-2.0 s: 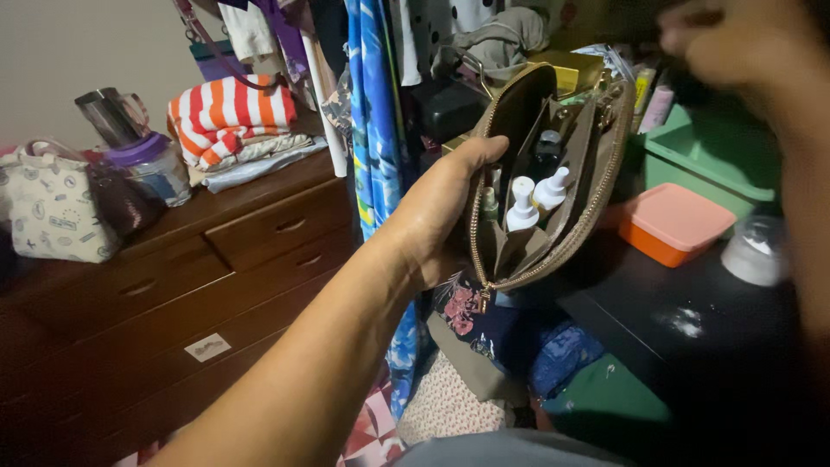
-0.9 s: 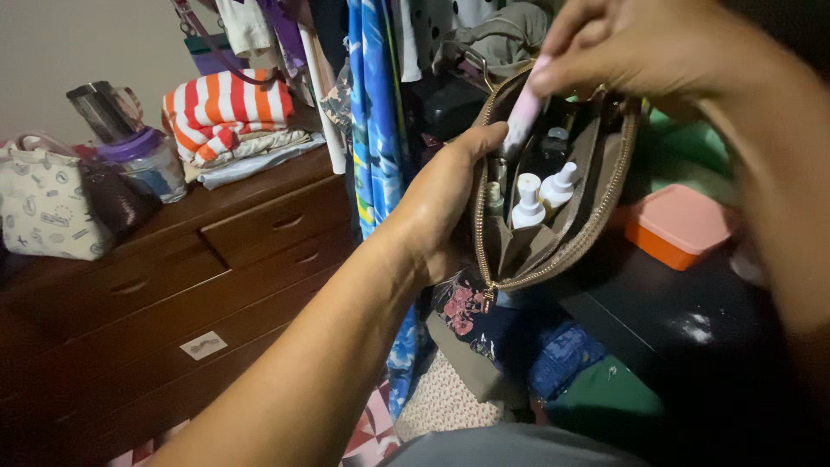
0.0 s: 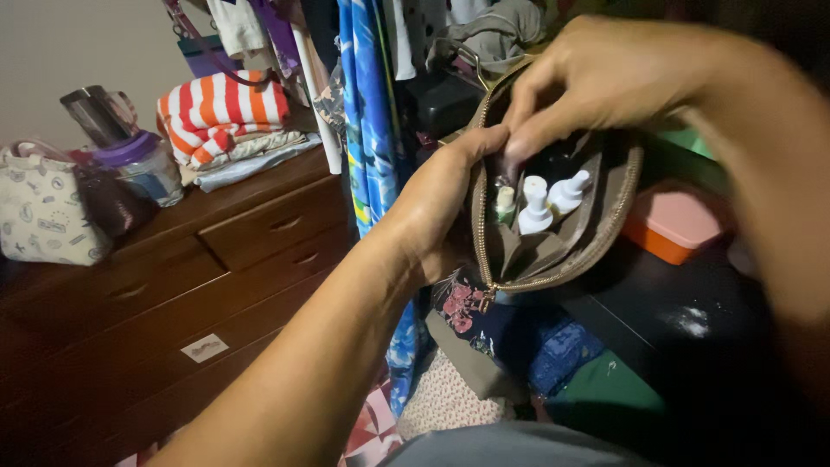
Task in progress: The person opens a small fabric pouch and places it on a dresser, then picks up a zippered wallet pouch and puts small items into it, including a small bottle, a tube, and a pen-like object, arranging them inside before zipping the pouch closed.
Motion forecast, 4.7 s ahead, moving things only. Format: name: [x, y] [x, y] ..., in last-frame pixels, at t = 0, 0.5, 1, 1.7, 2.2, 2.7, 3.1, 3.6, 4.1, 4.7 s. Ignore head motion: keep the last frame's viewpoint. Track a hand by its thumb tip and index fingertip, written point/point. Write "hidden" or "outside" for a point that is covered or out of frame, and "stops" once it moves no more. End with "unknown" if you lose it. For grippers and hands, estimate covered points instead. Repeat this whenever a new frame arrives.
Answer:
taupe zippered pouch: [555, 185] [549, 174] [549, 174] [552, 182] [555, 184] [554, 196] [553, 189] [555, 181] [544, 147] [511, 100]
small yellow bottle: hidden [637, 72] [642, 85] [521, 106] [521, 125] [516, 126] [511, 122] [503, 118] [495, 112] hidden
left hand: [501, 125]/[530, 160] [497, 123]/[512, 161] [493, 127]/[513, 165] [501, 130]/[511, 175] [510, 135]/[519, 172] [523, 137]/[508, 99] [519, 127]/[513, 98] [517, 126]/[495, 97] [478, 92]/[528, 117] [455, 28]/[439, 27]
right hand: [517, 141]/[524, 129] [639, 85]/[639, 39] [649, 59]/[649, 48] [525, 87]/[525, 61] [532, 122]/[536, 101] [519, 140]/[525, 115] [517, 135]/[514, 115] [516, 98]/[525, 98] [602, 10]/[607, 33] [515, 36]/[513, 48]

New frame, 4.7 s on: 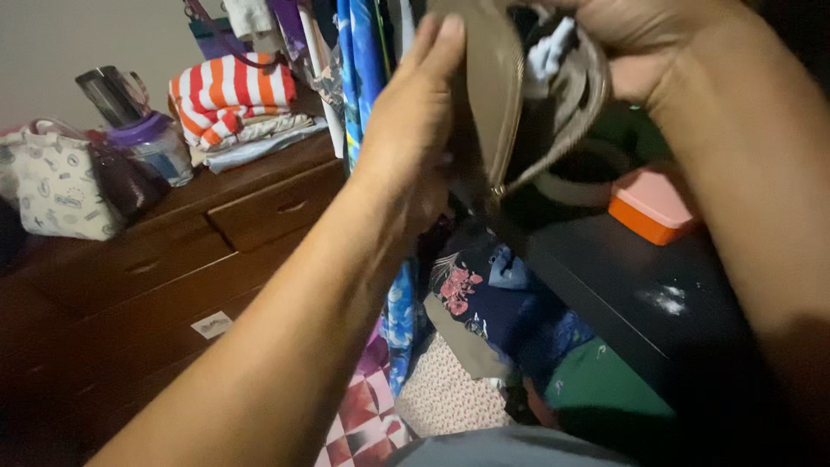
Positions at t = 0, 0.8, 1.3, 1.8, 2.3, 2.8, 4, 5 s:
taupe zippered pouch: [519, 91] [486, 68] [494, 66] [452, 58] [433, 66] [414, 67] [415, 100] [470, 116]
left hand: [458, 13]/[447, 12] outside/[490, 22] [428, 5]/[510, 16] outside/[475, 14] [373, 17]/[442, 21] [360, 22]/[433, 25] [378, 57]/[443, 60] [401, 81]/[516, 102]
right hand: [525, 22]/[523, 34] outside outside outside [478, 187]/[513, 177] [453, 173]/[492, 155] [481, 64]/[490, 53] [512, 9]/[523, 7]

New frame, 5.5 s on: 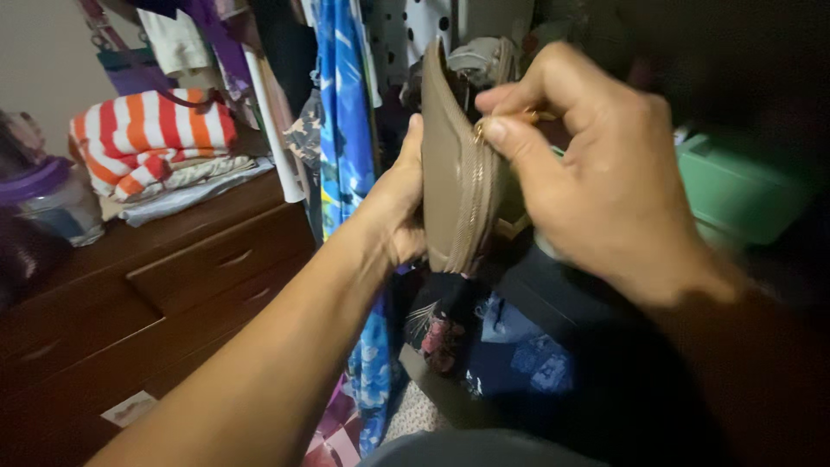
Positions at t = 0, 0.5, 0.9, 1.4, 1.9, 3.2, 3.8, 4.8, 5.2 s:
taupe zippered pouch: [456, 169] [455, 186] [472, 173] [455, 170] [471, 169] [490, 191] [487, 171] stops
left hand: [414, 115]/[486, 151] [452, 121]/[487, 141] [505, 226]/[433, 110] [475, 171]/[437, 119] [483, 173]/[454, 125] [517, 151]/[482, 109] [519, 176]/[471, 115] [460, 214]/[450, 144] [452, 215]/[458, 136]
right hand: [490, 118]/[495, 110] [470, 149]/[485, 139] [463, 131]/[479, 128] [448, 136]/[467, 141] [475, 110]/[499, 110] [508, 91]/[528, 91] [522, 85]/[544, 87] [600, 34]/[596, 53] [597, 106]/[626, 104]

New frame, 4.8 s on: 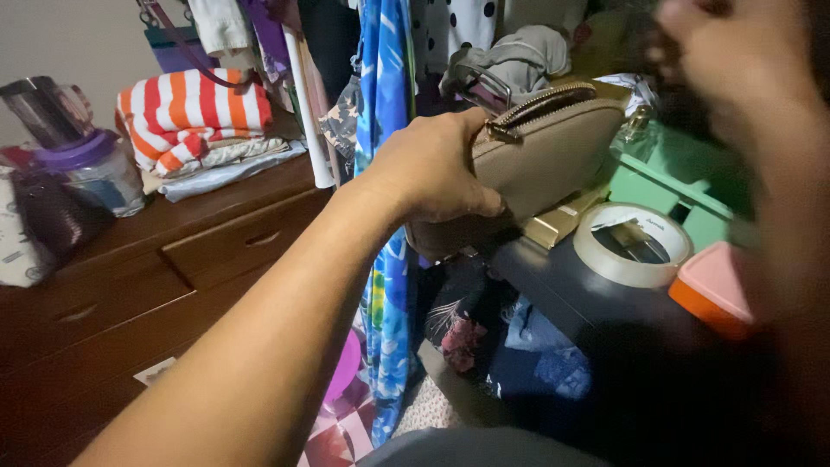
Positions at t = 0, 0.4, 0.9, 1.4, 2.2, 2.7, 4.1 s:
clear pen with black cap: hidden hidden hidden [703, 27] [602, 79] [588, 74] [596, 71]
left hand: [495, 211]/[488, 135] [486, 211]/[498, 127] [484, 209]/[498, 129] [482, 212]/[498, 126] [492, 213]/[493, 124] [498, 215]/[500, 106] [500, 211]/[507, 108]
right hand: [664, 20]/[657, 41] [648, 100]/[681, 98] [705, 52]/[731, 57] [824, 3]/[796, 12] [666, 41]/[669, 45] [644, 42]/[650, 42] [672, 34]/[665, 39]

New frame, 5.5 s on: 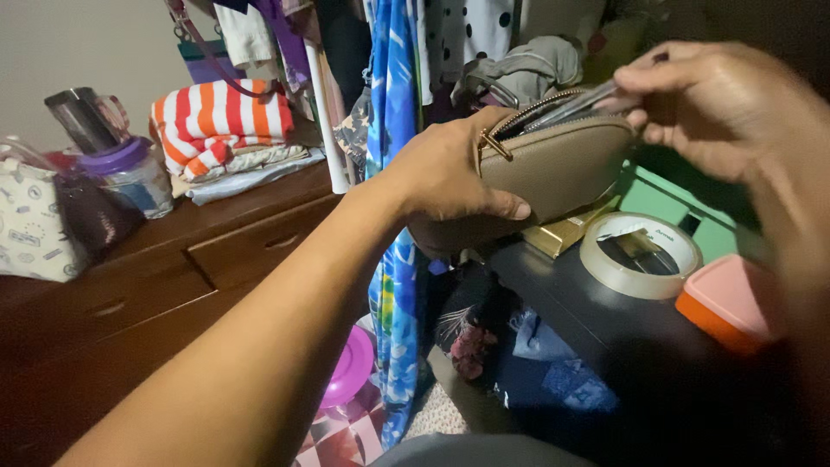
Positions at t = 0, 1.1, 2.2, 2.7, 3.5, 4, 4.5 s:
clear pen with black cap: [584, 100] [560, 110] [585, 96] [563, 95] [584, 107] [566, 105] [587, 93]
left hand: [518, 217]/[515, 114] [516, 211]/[516, 106] [513, 207]/[504, 107] [515, 207]/[503, 110] [523, 196]/[512, 121] [525, 204]/[506, 110] [522, 205]/[504, 111]
right hand: [627, 70]/[623, 78] [596, 75]/[609, 111] [612, 63]/[610, 65] [608, 55]/[617, 49] [612, 92]/[615, 95] [608, 87]/[611, 81] [642, 61]/[650, 60]

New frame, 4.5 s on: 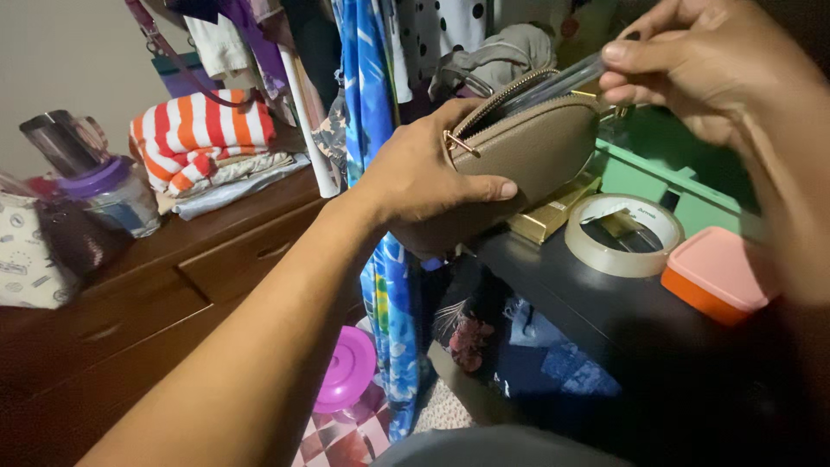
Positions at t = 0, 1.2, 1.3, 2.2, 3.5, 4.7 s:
taupe zippered pouch: [512, 153] [514, 156] [513, 156] [536, 151] [518, 143] [524, 143]
clear pen with black cap: [564, 80] [532, 104] [519, 110] [543, 97] hidden [540, 85]
left hand: [506, 197]/[482, 104] [507, 187]/[485, 76] [515, 183]/[487, 73] [520, 134]/[483, 52] [416, 84]/[402, 73] [486, 162]/[456, 86]
right hand: [615, 45]/[623, 44] [571, 90]/[569, 81] [569, 88]/[564, 85] [580, 78]/[575, 77] [582, 80]/[584, 83] [590, 53]/[593, 50]

